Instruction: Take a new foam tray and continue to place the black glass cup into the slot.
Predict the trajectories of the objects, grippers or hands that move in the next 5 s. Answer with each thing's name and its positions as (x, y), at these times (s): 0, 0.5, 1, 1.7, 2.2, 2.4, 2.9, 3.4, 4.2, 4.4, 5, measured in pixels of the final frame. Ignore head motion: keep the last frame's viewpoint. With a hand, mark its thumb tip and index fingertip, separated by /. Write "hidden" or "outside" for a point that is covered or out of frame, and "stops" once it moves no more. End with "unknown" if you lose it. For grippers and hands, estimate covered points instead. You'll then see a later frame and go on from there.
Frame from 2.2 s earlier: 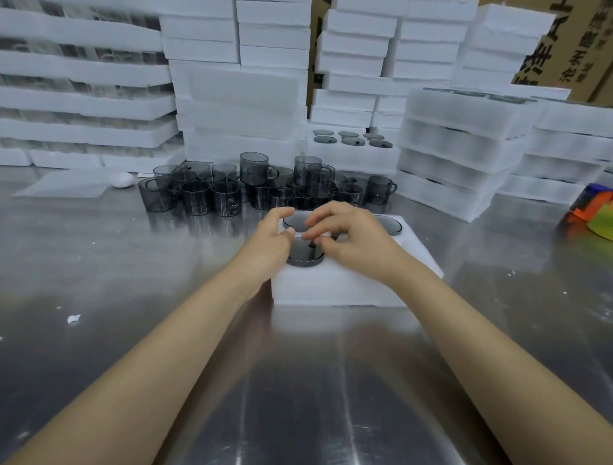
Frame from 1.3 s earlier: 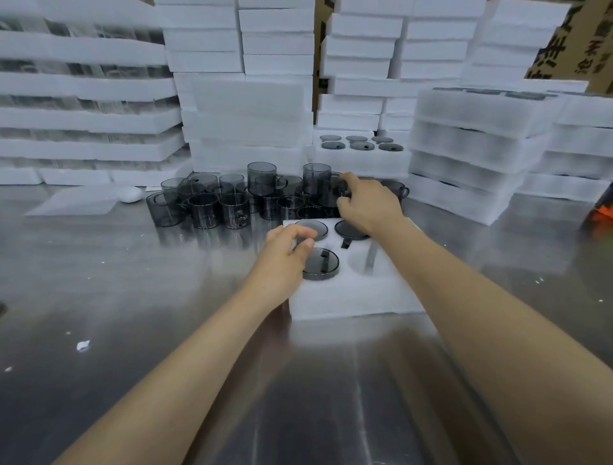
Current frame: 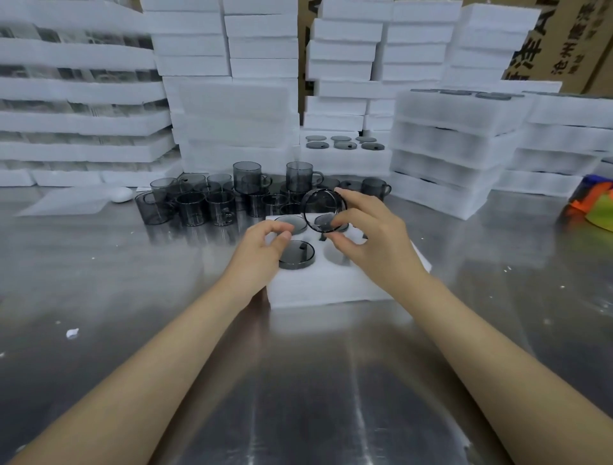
white foam tray: (343, 263) (343, 263) (341, 261) (343, 261) (341, 260) (341, 261) (340, 258) (330, 259) (343, 260) stops
black glass cup: (324, 209) (348, 220) (344, 239) (345, 250) stops
black glass cup: (299, 176) (299, 176) (299, 176) (299, 176) (299, 176) (299, 176) (299, 176) (296, 175) (376, 205) (375, 211) (375, 221)
right hand: (333, 232)/(334, 225) (337, 222)/(350, 202) (346, 236)/(327, 207) (343, 262)/(323, 235) (340, 260)/(320, 240) (342, 253)/(321, 240) (338, 192)/(327, 179) (303, 178)/(303, 175) (377, 224)/(382, 179) (368, 235)/(377, 187) (369, 247)/(373, 200)

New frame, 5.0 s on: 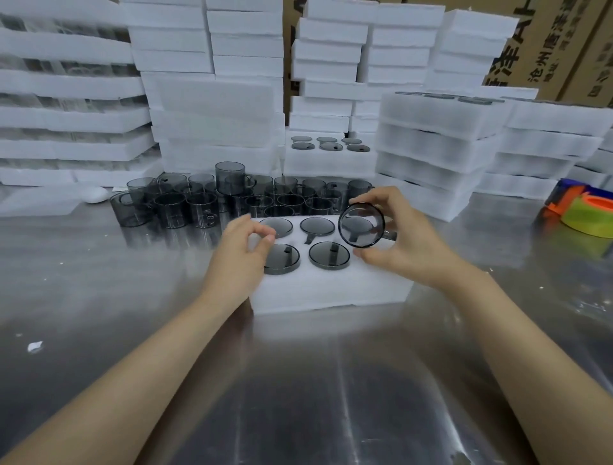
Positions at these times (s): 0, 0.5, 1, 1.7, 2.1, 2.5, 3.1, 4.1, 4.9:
black glass cup: (361, 224) (314, 239) (312, 240) (291, 246) (310, 238) (377, 224) (380, 247) (374, 250) (377, 253)
left hand: (269, 234)/(278, 236) (286, 223)/(309, 213) (294, 214)/(310, 223) (296, 226)/(307, 223) (291, 221)/(299, 235) (244, 215)/(252, 215) (251, 217)/(256, 231) (254, 217)/(258, 234) (240, 225)/(257, 230)
right hand: (355, 250)/(358, 202) (307, 270)/(311, 216) (303, 271)/(309, 212) (294, 276)/(286, 217) (302, 269)/(304, 211) (380, 238)/(364, 194) (368, 254)/(353, 242) (361, 243)/(352, 206) (364, 214)/(362, 205)

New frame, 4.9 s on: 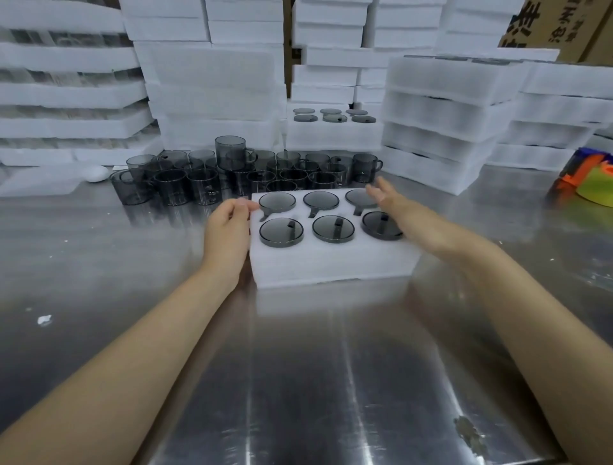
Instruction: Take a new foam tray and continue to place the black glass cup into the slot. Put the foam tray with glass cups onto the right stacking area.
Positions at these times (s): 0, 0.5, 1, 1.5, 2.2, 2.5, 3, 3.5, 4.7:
white foam tray: (334, 238) (334, 238) (333, 237) (334, 237) (323, 190) (345, 134) (321, 111) (327, 99) (325, 98)
white foam tray: (216, 67) (216, 67) (216, 67) (216, 67) (216, 67) (216, 67) (216, 67) (216, 67) (257, 160)
black glass cup: (282, 232) (282, 232) (282, 232) (281, 232) (278, 193) (304, 134) (286, 92) (298, 85) hidden
black glass cup: (333, 229) (333, 229) (333, 229) (333, 228) (331, 185) (351, 130) (325, 101) (331, 86) hidden
black glass cup: (381, 225) (381, 225) (381, 225) (381, 226) (378, 178) (396, 129) hidden hidden hidden
left hand: (241, 199)/(258, 204) (256, 208)/(247, 194) (256, 210)/(255, 198) (264, 209)/(266, 231) (259, 175)/(250, 156) (250, 188)/(234, 167) (249, 196)/(261, 187) (253, 204)/(273, 203) (235, 221)/(238, 221)
right hand: (369, 185)/(366, 177) (368, 202)/(358, 197) (361, 208)/(359, 199) (360, 220)/(362, 188) (356, 228)/(335, 190) (374, 176)/(361, 143) (334, 145)/(332, 109) (346, 118)/(341, 86) (320, 195)/(325, 161)

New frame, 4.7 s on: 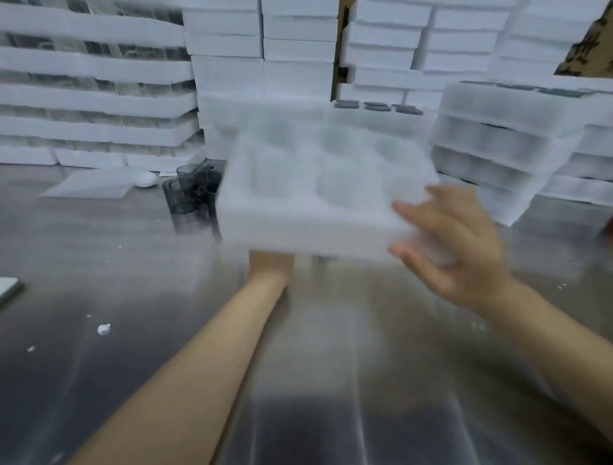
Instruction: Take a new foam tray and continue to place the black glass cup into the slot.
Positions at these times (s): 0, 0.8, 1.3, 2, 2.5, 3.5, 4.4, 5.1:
white foam tray: (330, 187) (366, 281) (367, 285) (407, 290) (407, 290) (409, 291) (406, 292) (398, 292)
black glass cup: (370, 209) (370, 209) (382, 205) (331, 209) (339, 216) (341, 244) (349, 250) (346, 253)
left hand: (282, 239)/(283, 239) (293, 241)/(305, 213) (299, 241)/(310, 214) (308, 232)/(326, 215) (308, 236)/(325, 204) (321, 220)/(340, 216) (326, 221)/(344, 224) (331, 265)/(340, 212)
right hand: (394, 228)/(402, 193) (412, 209)/(408, 194) (389, 213)/(391, 205) (336, 230)/(335, 221) (331, 233)/(331, 214) (334, 253)/(321, 208) (352, 254)/(328, 229) (349, 257)/(332, 236)

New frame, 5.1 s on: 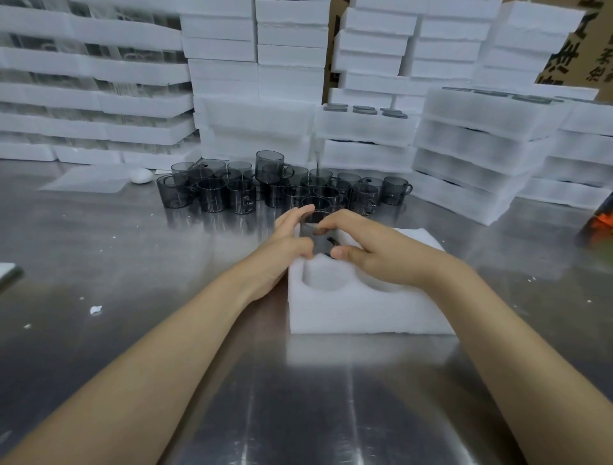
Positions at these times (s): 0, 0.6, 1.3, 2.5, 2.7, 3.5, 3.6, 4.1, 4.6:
white foam tray: (373, 280) (376, 280) (352, 268) stops
black glass cup: (319, 239) (308, 223) stops
black glass cup: (315, 207) (315, 207) (318, 207) (361, 172) (366, 179) (362, 176) (360, 177) (346, 213) (350, 215)
left hand: (312, 254)/(322, 207) (309, 232)/(315, 208) (282, 233)/(300, 209) (281, 232)/(303, 214) stops
right hand: (329, 247)/(314, 229) (335, 253)/(327, 217) (345, 214)/(331, 191) (373, 193)/(368, 186) (369, 195)/(374, 196) (350, 201)/(387, 160) (348, 202)/(387, 155) (343, 215)/(344, 204) (343, 221)/(339, 203)

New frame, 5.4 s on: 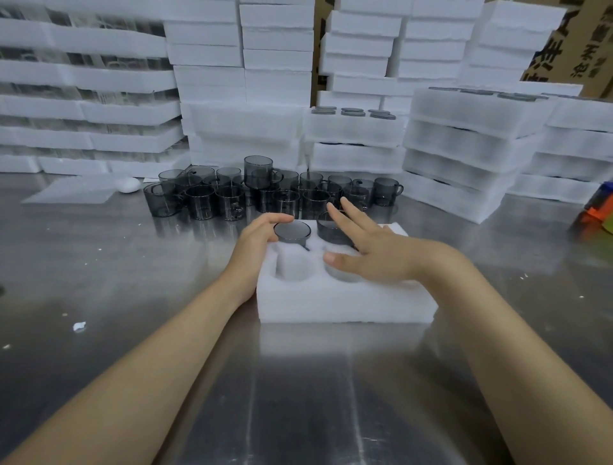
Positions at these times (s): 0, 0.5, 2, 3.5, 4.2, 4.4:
white foam tray: (345, 272) (346, 271) (344, 275) (327, 264) (319, 263) (321, 263)
black glass cup: (335, 227) (336, 228) (340, 231) (313, 225) stops
black glass cup: (356, 197) (356, 197) (356, 197) (357, 200) (397, 198) (378, 192)
left hand: (272, 236)/(293, 220) (272, 237)/(293, 220) (271, 239)/(292, 221) (247, 227)/(259, 209) stops
right hand: (325, 253)/(324, 205) (361, 241)/(337, 221) (347, 241)/(330, 207) (357, 212)/(363, 199) (402, 211)/(413, 210) (386, 211)/(387, 206)

